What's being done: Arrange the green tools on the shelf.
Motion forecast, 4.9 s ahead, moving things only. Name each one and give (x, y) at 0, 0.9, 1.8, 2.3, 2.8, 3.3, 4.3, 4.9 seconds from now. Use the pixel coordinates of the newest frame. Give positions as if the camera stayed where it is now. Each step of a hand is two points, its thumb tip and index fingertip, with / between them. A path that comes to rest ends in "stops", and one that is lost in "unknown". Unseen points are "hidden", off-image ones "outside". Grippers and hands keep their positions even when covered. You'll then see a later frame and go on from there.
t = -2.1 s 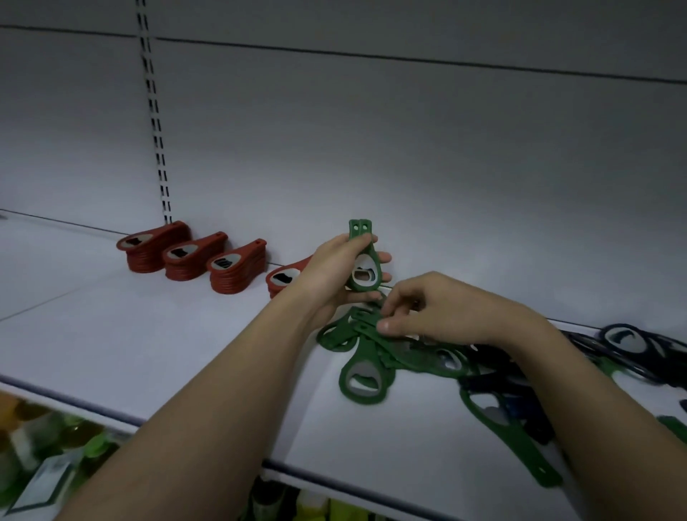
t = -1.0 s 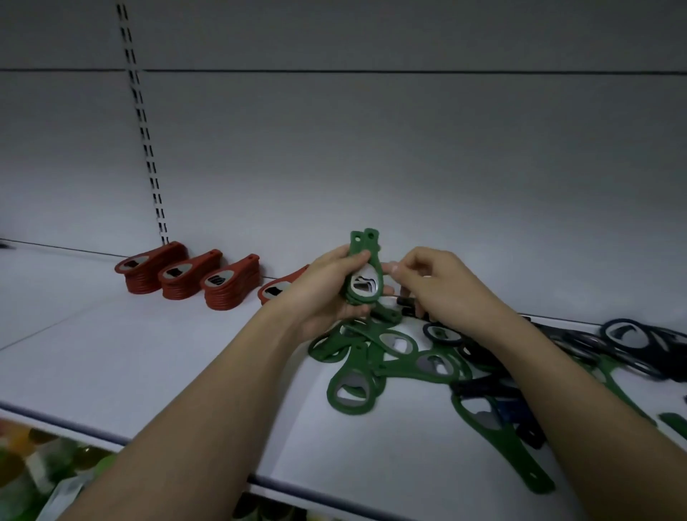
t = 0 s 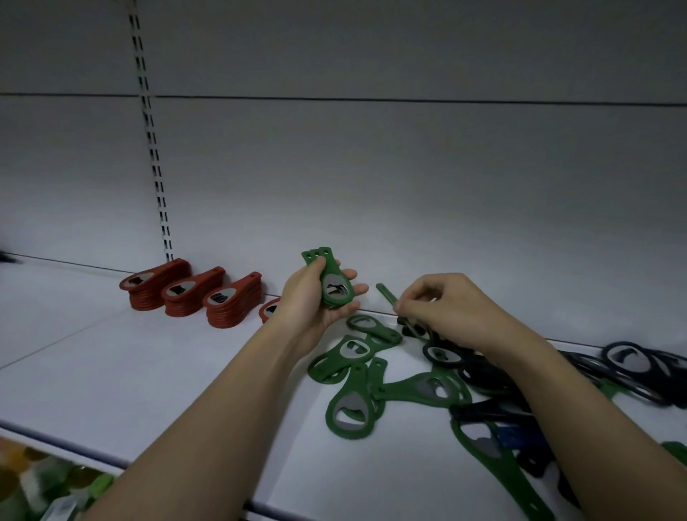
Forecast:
stack of green bottle openers: (332, 280) (335, 284) (386, 321) (354, 292) (345, 287) (385, 306) (349, 286) (337, 285)
green bottle opener: (372, 328) (372, 328) (393, 320) hidden hidden hidden hidden hidden
green bottle opener: (423, 389) (423, 389) (423, 389) (423, 389) (414, 354) (393, 303) hidden hidden
green bottle opener: (351, 406) (351, 406) (351, 406) (351, 406) (351, 406) (351, 406) (355, 406) (392, 344)
left hand: (324, 257)/(344, 263) (343, 261)/(352, 263) (395, 272)/(422, 306) (380, 277)/(375, 268) (358, 260)/(366, 273) (392, 267)/(416, 288) (341, 246)/(360, 257) (343, 253)/(358, 275)
right hand: (392, 301)/(395, 305) (384, 321)/(390, 314) (404, 265)/(404, 274) (393, 360)/(395, 352) (385, 343)/(393, 341) (395, 271)/(403, 281) (345, 388)/(356, 364) (403, 312)/(398, 302)

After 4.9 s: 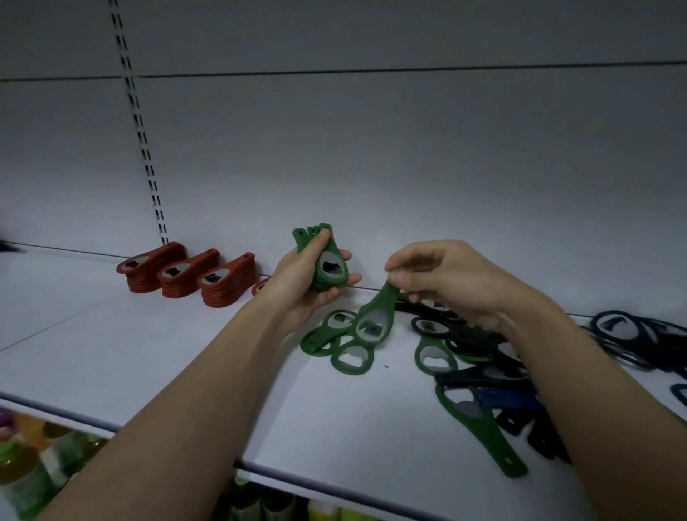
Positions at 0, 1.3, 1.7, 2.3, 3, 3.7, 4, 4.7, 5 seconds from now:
stack of green bottle openers: (326, 261) (389, 287) (391, 277) (392, 288) (79, 301) (106, 300) (116, 294) (107, 292) (107, 292)
left hand: (331, 229)/(348, 251) (401, 306)/(412, 288) (404, 312)/(413, 283) (409, 318)/(418, 298) (72, 335)/(63, 316) (105, 319)/(70, 306) (117, 313)/(89, 300) (222, 254)/(219, 238) (362, 314)/(335, 293)
right hand: (390, 284)/(384, 275) (383, 250)/(378, 234) (387, 255)/(376, 233) (392, 264)/(378, 238) (84, 351)/(116, 323) (126, 339)/(134, 323) (130, 337)/(135, 322) (216, 319)/(207, 313) (424, 310)/(410, 309)

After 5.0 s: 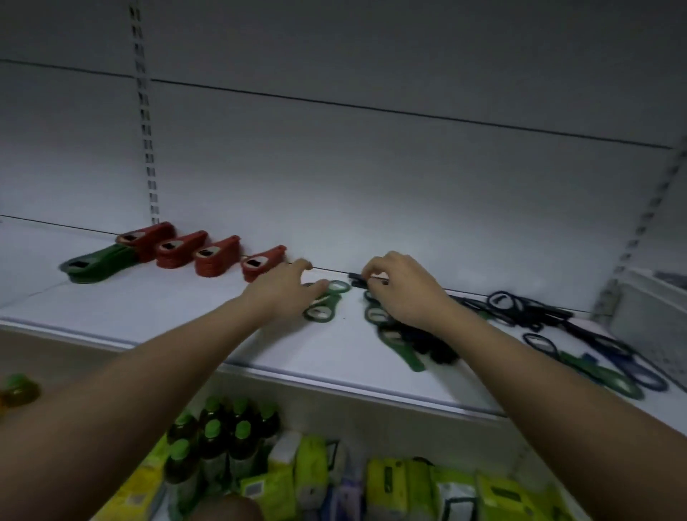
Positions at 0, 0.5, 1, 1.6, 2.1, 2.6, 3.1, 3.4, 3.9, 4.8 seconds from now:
stack of green bottle openers: hidden hidden hidden hidden hidden hidden hidden (359, 272) (325, 239) (341, 265)
green bottle opener: hidden hidden hidden (339, 304) (339, 304) (339, 304) (339, 304) (339, 304) (339, 304) (343, 261)
black bottle opener: hidden hidden hidden (347, 274) (340, 268) (335, 273) (330, 279) stops
black bottle opener: hidden hidden hidden (355, 268) (348, 266) hidden hidden hidden (326, 275) hidden
black bottle opener: hidden (423, 284) (423, 284) (415, 278) (407, 276) (408, 269) (452, 280) hidden hidden hidden
blue bottle opener: (428, 337) (428, 337) (446, 330) (425, 328) stops
green bottle opener: (601, 373) (529, 363) (501, 356) (505, 359) (505, 359) (505, 359) (505, 359) hidden hidden hidden
left hand: (329, 280)/(308, 268) (404, 311)/(375, 280) (438, 322)/(425, 301) (343, 269)/(354, 260) (335, 261)/(346, 255) (357, 281)/(352, 281) (351, 299)/(356, 283) (347, 277)/(354, 258) (325, 210)/(331, 211) (353, 258)/(359, 256)
right hand: (372, 278)/(363, 278) (525, 340)/(537, 346) (483, 309)/(483, 313) (426, 265)/(424, 262) (424, 270)/(426, 269) (423, 262)/(431, 266) (450, 271)/(456, 271) (374, 280)/(377, 283) (348, 276)/(362, 287) (366, 242)/(363, 238)

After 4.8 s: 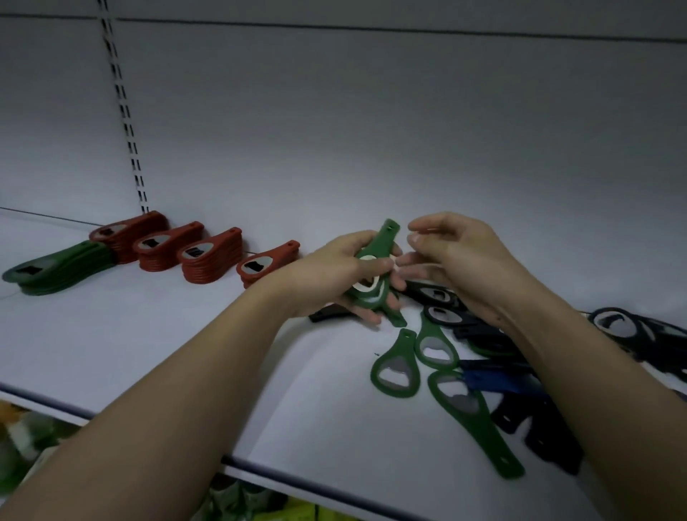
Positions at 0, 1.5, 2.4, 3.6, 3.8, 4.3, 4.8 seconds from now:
stack of green bottle openers: (374, 271) (368, 266) (368, 261) (367, 251) (361, 252) (364, 256) (424, 236)
green bottle opener: (396, 367) (396, 367) (395, 291) hidden hidden hidden hidden
green bottle opener: (435, 345) (435, 345) (435, 345) (396, 340) (395, 341) (405, 293) hidden
left hand: (392, 262)/(399, 258) (378, 236)/(394, 238) (379, 248)/(396, 261) (384, 252)/(389, 245) (381, 246)/(384, 244) (373, 243)/(387, 251) (458, 247)/(455, 225)
right hand: (411, 238)/(407, 231) (411, 231)/(420, 234) (416, 259)/(414, 251) (386, 329)/(388, 301) (382, 325)/(393, 292) (407, 280)/(407, 250) (506, 216)/(502, 221)

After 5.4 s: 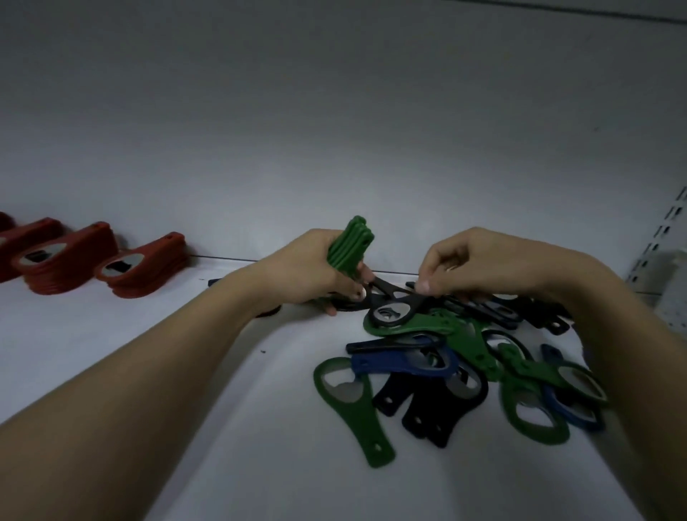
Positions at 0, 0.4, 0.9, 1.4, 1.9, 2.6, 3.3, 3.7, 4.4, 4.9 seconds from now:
stack of green bottle openers: (350, 249) (330, 241) (340, 241) (365, 269) (293, 231) (287, 210) (356, 227) (358, 225) (377, 247) (242, 252)
green bottle opener: (353, 405) (353, 405) (353, 405) (353, 405) (351, 409) (342, 255) hidden hidden hidden hidden
green bottle opener: (408, 324) (397, 323) (393, 305) (373, 268) hidden hidden hidden hidden hidden hidden
left hand: (360, 291)/(362, 268) (369, 235)/(359, 240) (369, 239)/(365, 244) (379, 217)/(412, 263) (326, 234)/(324, 215) (309, 186)/(325, 201) (391, 222)/(396, 226) (393, 257)/(393, 247) (389, 282)/(398, 262) (283, 284)/(283, 258)
right hand: (412, 288)/(420, 293) (433, 319)/(430, 317) (424, 271)/(407, 272) (394, 220)/(400, 231) (363, 408)/(303, 369) (363, 254)/(353, 253) (387, 196)/(376, 195) (371, 204)/(364, 199) (381, 215)/(367, 198) (324, 207)/(310, 192)

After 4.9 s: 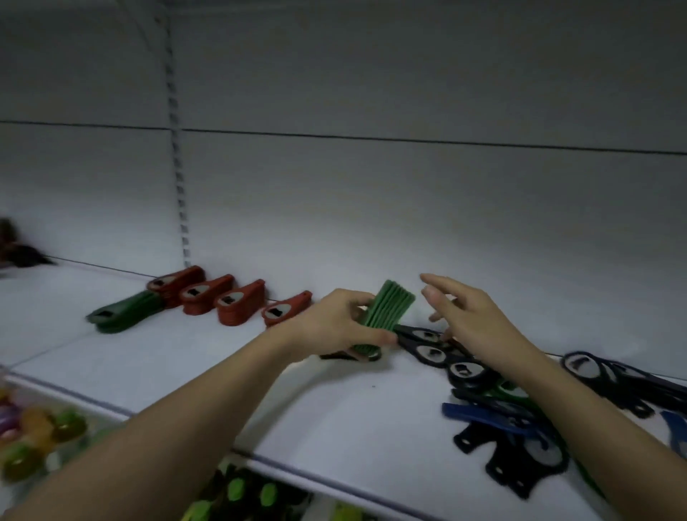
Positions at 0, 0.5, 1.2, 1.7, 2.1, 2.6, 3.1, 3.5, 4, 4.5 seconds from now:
stack of green bottle openers: (383, 315) (140, 333) (161, 314) (160, 316) (173, 316) (191, 317) hidden hidden hidden hidden
green bottle opener: (523, 393) (523, 393) (523, 393) (523, 393) (523, 393) (523, 393) (509, 351) (506, 318) (481, 315) (471, 317)
green bottle opener: hidden hidden hidden hidden hidden hidden (542, 404) (542, 404) (544, 407) (542, 367)
left hand: (395, 338)/(393, 318) (166, 349)/(149, 333) (166, 328)/(151, 306) (175, 316)/(164, 297) (263, 294)/(254, 279) (510, 346)/(510, 332) (471, 359)/(490, 345) (535, 335)/(526, 337) (504, 316)/(511, 314) (489, 308)/(500, 311)
right hand: (427, 286)/(414, 273) (206, 360)/(222, 336) (215, 360)/(223, 338) (219, 360)/(224, 342) (263, 378)/(248, 380) (534, 372)/(541, 363) (529, 328)/(517, 322) (524, 289)/(517, 292) (526, 409)/(508, 379) (538, 338)/(546, 342)

